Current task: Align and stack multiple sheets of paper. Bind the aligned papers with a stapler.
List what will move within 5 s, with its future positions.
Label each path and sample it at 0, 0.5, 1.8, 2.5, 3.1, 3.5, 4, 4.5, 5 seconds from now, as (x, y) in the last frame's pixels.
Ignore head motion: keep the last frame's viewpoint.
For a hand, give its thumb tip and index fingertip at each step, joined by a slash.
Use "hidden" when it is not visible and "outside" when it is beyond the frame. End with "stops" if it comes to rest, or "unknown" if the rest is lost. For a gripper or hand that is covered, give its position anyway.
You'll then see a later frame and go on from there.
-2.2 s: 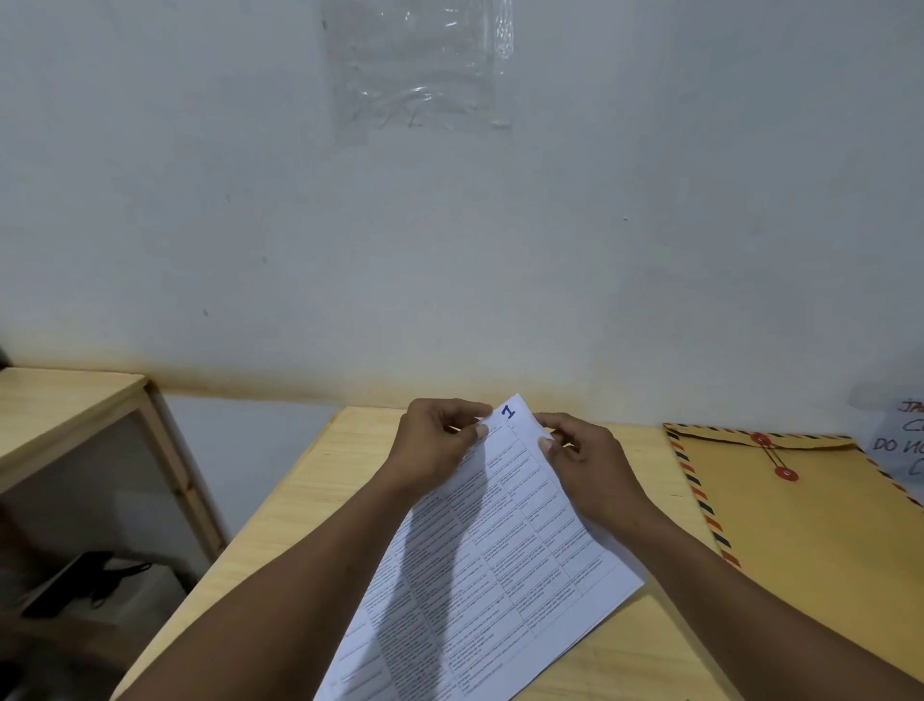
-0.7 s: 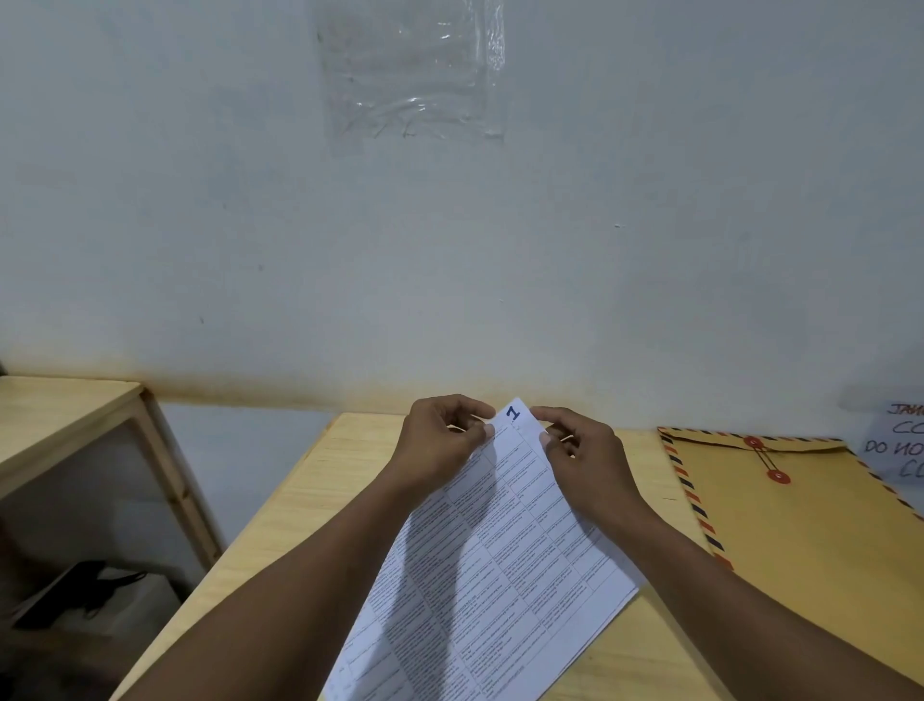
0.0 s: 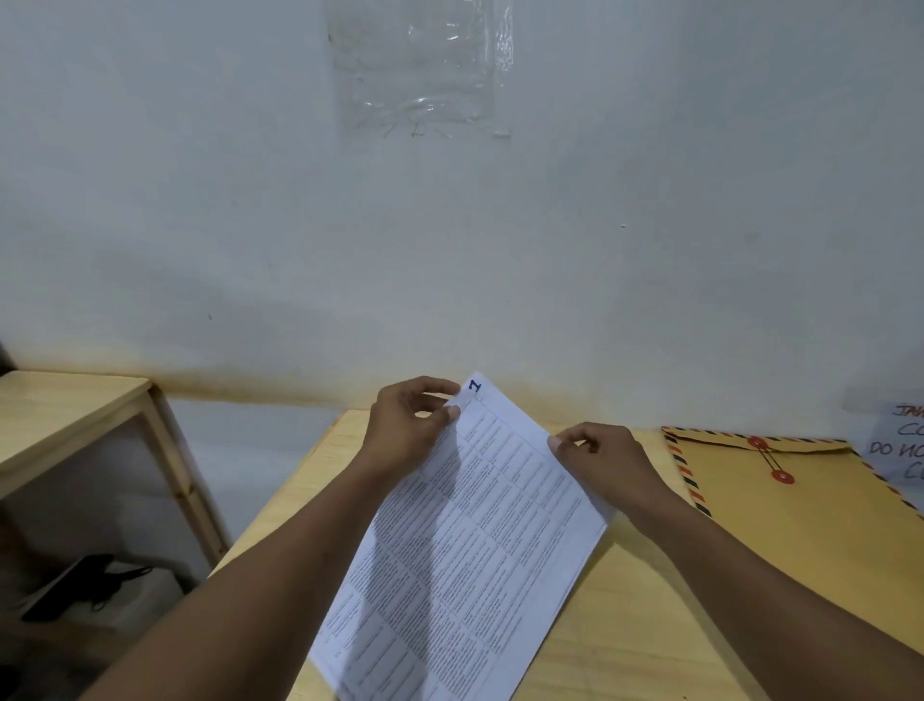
stack of printed papers: (455, 556) (446, 556) (481, 578) (561, 692) outside outside outside (594, 674) (555, 606)
yellow and silver stapler: hidden hidden hidden outside outside (847, 627) (690, 493) (655, 486) (613, 434)
left hand: (454, 407)/(460, 393) (447, 403)/(453, 387) (505, 421)/(509, 407) (607, 507)/(618, 497) (641, 552)/(658, 545) (646, 537)/(658, 526) (620, 505)/(633, 495) (603, 487)/(611, 472) (475, 467)/(477, 453)
right hand: (552, 435)/(552, 446) (585, 469)/(567, 449) (558, 419)/(549, 419) (675, 540)/(667, 528) outside (817, 596)/(838, 602) (694, 474)/(677, 487) (629, 484)/(630, 478) (595, 447)/(610, 429)

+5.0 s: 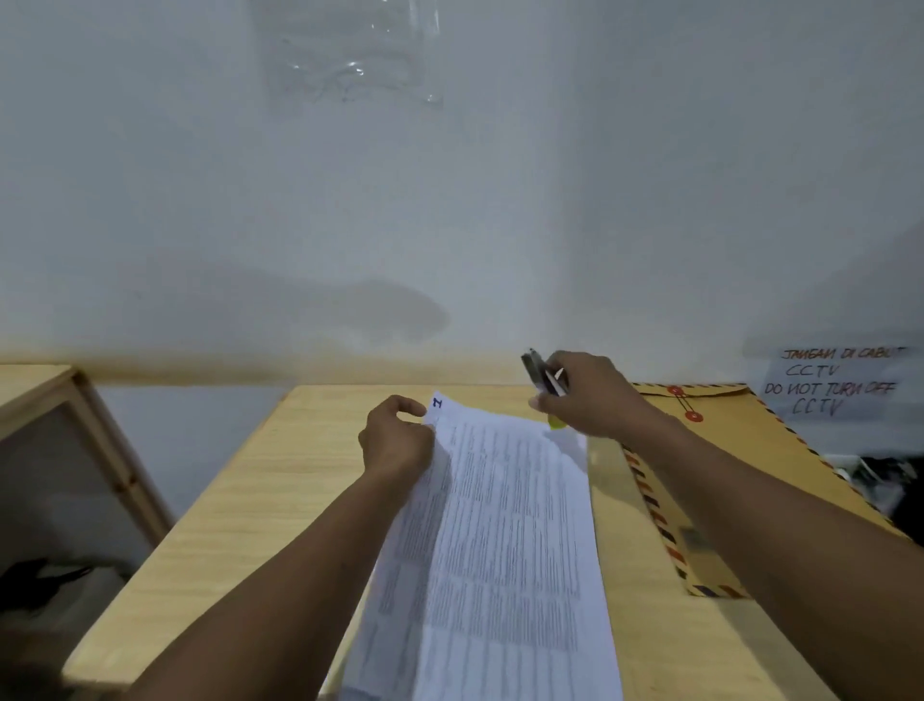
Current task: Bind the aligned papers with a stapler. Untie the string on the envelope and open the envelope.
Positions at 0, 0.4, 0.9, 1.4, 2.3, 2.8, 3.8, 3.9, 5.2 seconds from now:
stack of printed papers: (498, 542) (453, 517) (457, 523) (458, 485) stops
yellow and silver stapler: (546, 384) (453, 398) (446, 405) (455, 407) stops
brown string-tie envelope: (751, 463) (751, 463) (751, 463) (738, 485) (702, 565) (708, 563) (713, 565) (712, 567) (696, 564)
left hand: (421, 424)/(423, 411) (383, 424)/(386, 425) (395, 432)/(393, 432) (545, 439)/(538, 416) (632, 453)/(622, 430) (635, 454)/(622, 428) (623, 450)/(613, 424) (624, 450)/(613, 424) (597, 415)/(594, 415)
right hand: (529, 397)/(543, 380) (459, 400)/(452, 385) (451, 403)/(447, 383) (647, 474)/(658, 452) (672, 428)/(670, 426) (671, 407)/(665, 410) (654, 385)/(650, 384) (624, 385)/(618, 393) (680, 444)/(667, 437)

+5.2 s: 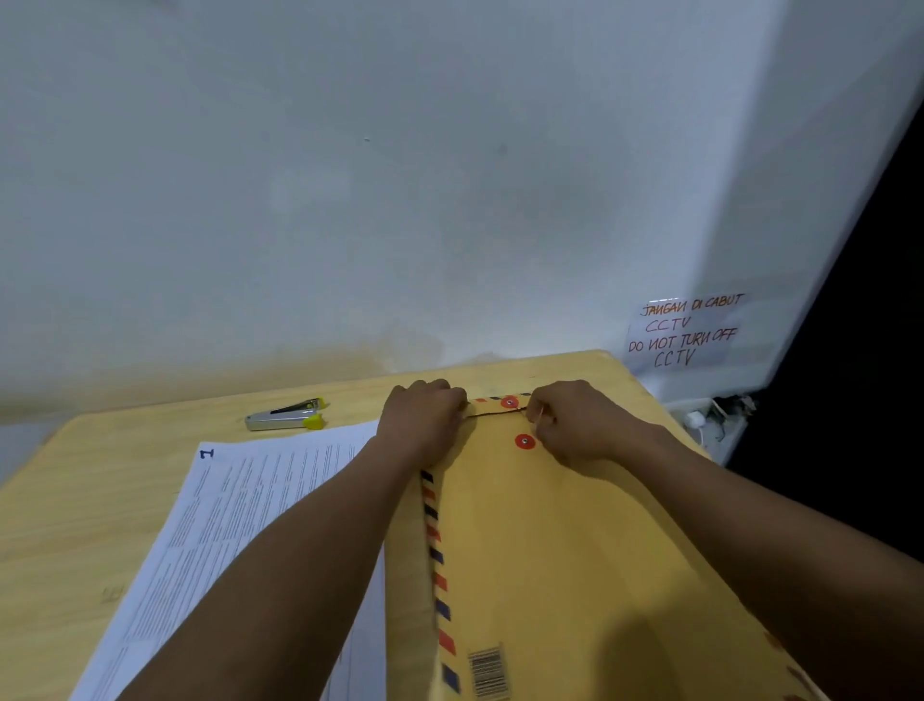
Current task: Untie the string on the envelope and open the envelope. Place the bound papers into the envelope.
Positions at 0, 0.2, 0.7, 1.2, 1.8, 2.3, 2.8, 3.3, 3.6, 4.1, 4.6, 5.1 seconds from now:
stack of printed papers: (238, 528) (238, 528) (238, 528) (238, 528) (238, 528) (238, 528) (238, 528) (285, 585) (284, 619) (266, 644) (253, 668) (279, 631)
brown string-tie envelope: (570, 542) (578, 550) (549, 488) (218, 394) outside outside outside outside outside outside outside outside
left hand: (457, 404)/(457, 403) (452, 374)/(460, 376) (440, 302)/(411, 283) (185, 37)/(156, 25) (98, 521)/(60, 523) (166, 558)/(138, 539) (73, 566)/(105, 545) (131, 591)/(86, 513) (125, 607)/(63, 510) (145, 600)/(83, 516) (156, 593)/(94, 507) (157, 586)/(88, 493)
right hand: (541, 426)/(531, 418) (518, 400)/(516, 363) (537, 199)/(522, 184) (416, 41)/outside (152, 509)/(144, 493) (173, 552)/(182, 525) (196, 579)/(190, 551) (289, 482)/(306, 451) (315, 518)/(343, 458) (362, 541)/(401, 489) (374, 528)/(370, 509) (428, 497)/(383, 502)

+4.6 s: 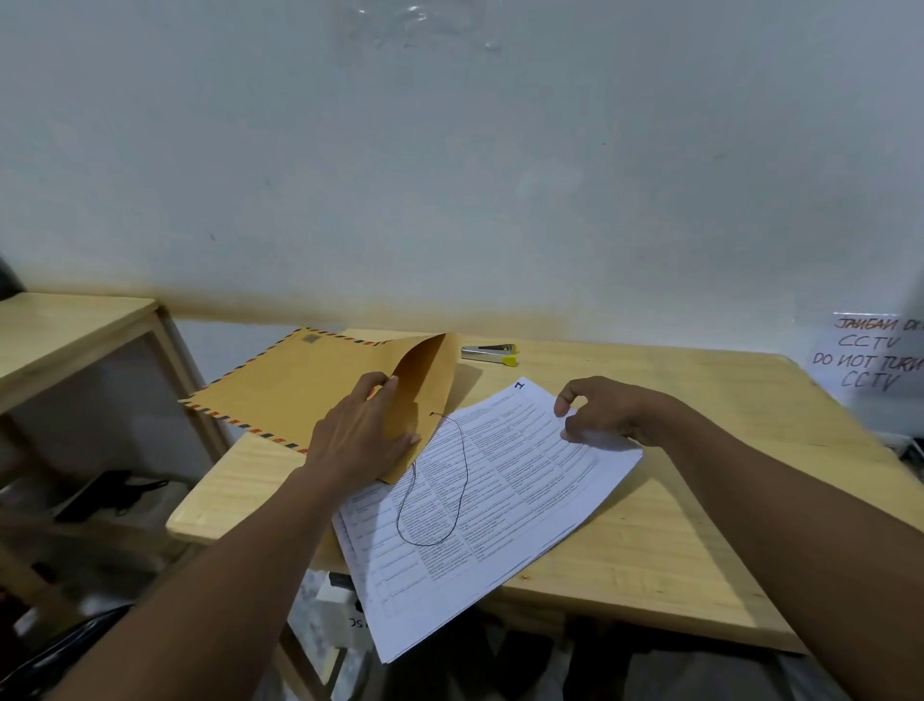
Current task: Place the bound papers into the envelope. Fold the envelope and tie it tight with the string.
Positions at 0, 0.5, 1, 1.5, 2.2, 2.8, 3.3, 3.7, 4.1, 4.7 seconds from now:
stack of printed papers: (474, 499) (501, 475) (627, 301) (552, 368) (532, 355) (473, 390) (463, 382) (461, 394) hidden hidden
brown string-tie envelope: (321, 393) (325, 386) (330, 383) (325, 385) (332, 389) (344, 391) (362, 391) (365, 393) (399, 403) (404, 405)
left hand: (423, 432)/(393, 371) (426, 427)/(394, 360) (440, 424)/(403, 354) (422, 419)/(395, 357) (448, 454)/(411, 363) (476, 459)/(442, 365) (486, 464)/(455, 363) (493, 467)/(458, 374) (498, 497)/(476, 438) (460, 481)/(434, 495)
right hand: (568, 432)/(563, 420) (618, 416)/(582, 411) (732, 337)/(711, 308) (670, 373)/(635, 361) (628, 358)/(603, 340) (506, 403)/(497, 375) (486, 397)/(475, 394) (526, 423)/(493, 410) (512, 425)/(502, 433) (509, 423)/(528, 422)

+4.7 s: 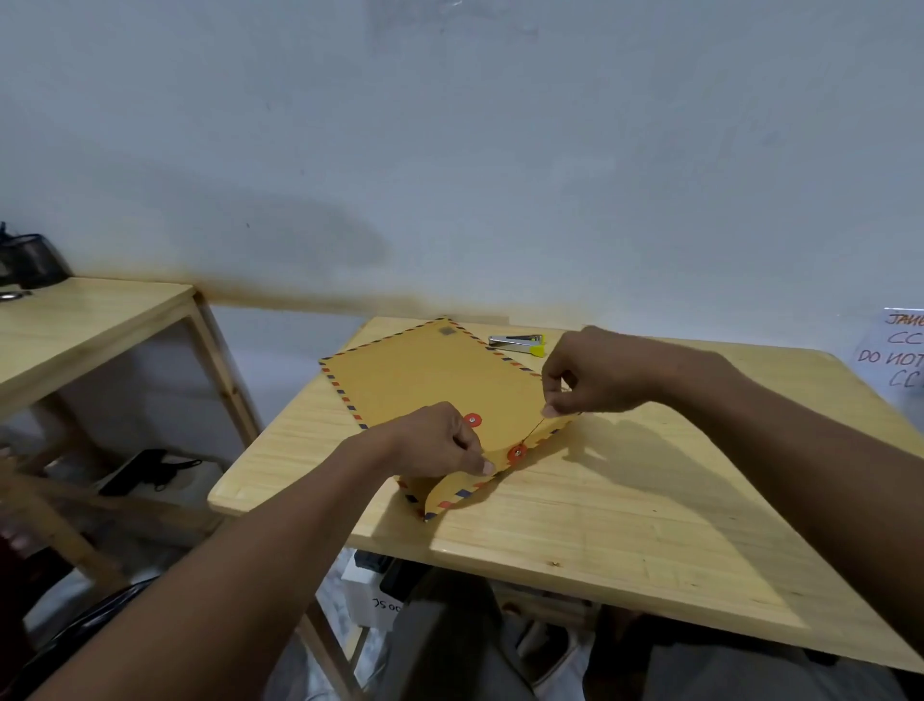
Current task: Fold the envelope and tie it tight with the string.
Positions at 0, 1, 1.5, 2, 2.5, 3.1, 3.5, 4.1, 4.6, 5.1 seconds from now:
brown string-tie envelope: (436, 390) (429, 397) (424, 393) (428, 394) (429, 400) (421, 396) (424, 399) (426, 404) (423, 399) (437, 428)
left hand: (490, 467)/(464, 480) (467, 479)/(437, 435) (461, 478)/(452, 429) (471, 469)/(453, 425) (471, 466)/(448, 424) (454, 480)/(429, 444) (455, 481)/(431, 442) (459, 479)/(436, 446) (454, 480)/(436, 453) (445, 593)/(475, 530)
right hand: (541, 411)/(560, 411) (431, 395)/(440, 387) (428, 403)/(435, 402) (493, 405)/(504, 406) (498, 467)/(488, 460) (441, 424)/(447, 418) (457, 411)/(466, 409) (512, 474)/(503, 454) (460, 431)/(462, 426) (555, 539)/(539, 493)

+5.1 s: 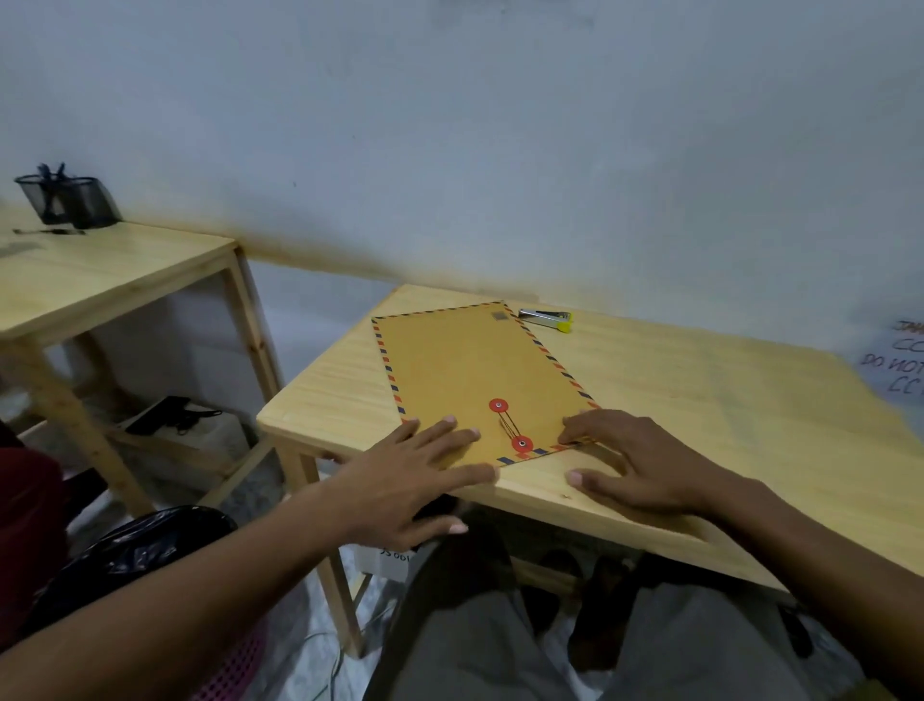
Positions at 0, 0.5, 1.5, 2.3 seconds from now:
yellow and silver stapler: (546, 319) (546, 319) (546, 319) (565, 323)
brown string-tie envelope: (469, 373) (528, 345) (731, 392) (657, 409)
left hand: (466, 514)/(496, 465) (451, 304)/(498, 295) (679, 298)/(677, 276) (562, 331)/(568, 301)
right hand: (569, 472)/(555, 440) (677, 319)/(688, 317) (841, 330)/(843, 302) (666, 367)/(673, 354)

